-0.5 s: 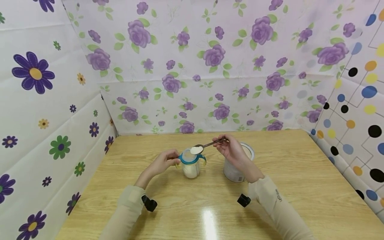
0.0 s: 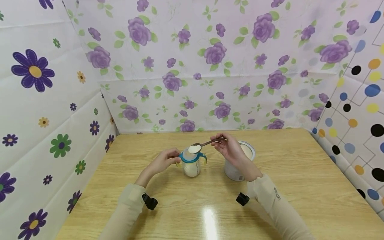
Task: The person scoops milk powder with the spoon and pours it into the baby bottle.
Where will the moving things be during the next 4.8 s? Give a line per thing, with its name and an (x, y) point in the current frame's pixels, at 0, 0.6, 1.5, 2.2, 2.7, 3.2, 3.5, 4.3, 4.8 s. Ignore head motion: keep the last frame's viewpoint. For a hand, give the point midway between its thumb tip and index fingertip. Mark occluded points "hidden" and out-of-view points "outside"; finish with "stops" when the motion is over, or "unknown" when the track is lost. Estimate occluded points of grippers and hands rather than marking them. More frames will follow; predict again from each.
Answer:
dark brown spoon: (205, 144) (203, 144) (201, 150) (202, 149) (204, 145) (206, 144) (207, 144) (209, 143) (213, 142)
right hand: (216, 134) (208, 134) (198, 147) (200, 147) (206, 140) (212, 136) (212, 135) (215, 135) (220, 134)

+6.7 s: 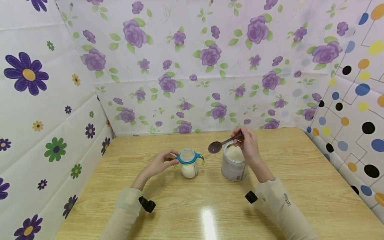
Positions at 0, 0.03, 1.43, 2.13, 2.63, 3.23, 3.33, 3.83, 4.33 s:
dark brown spoon: (226, 142) (226, 142) (240, 139) (241, 140) (243, 140) (244, 143) (244, 144) (245, 145) (244, 148)
right hand: (235, 129) (235, 129) (250, 129) (252, 129) (253, 130) (253, 131) (253, 132) (253, 133) (251, 135)

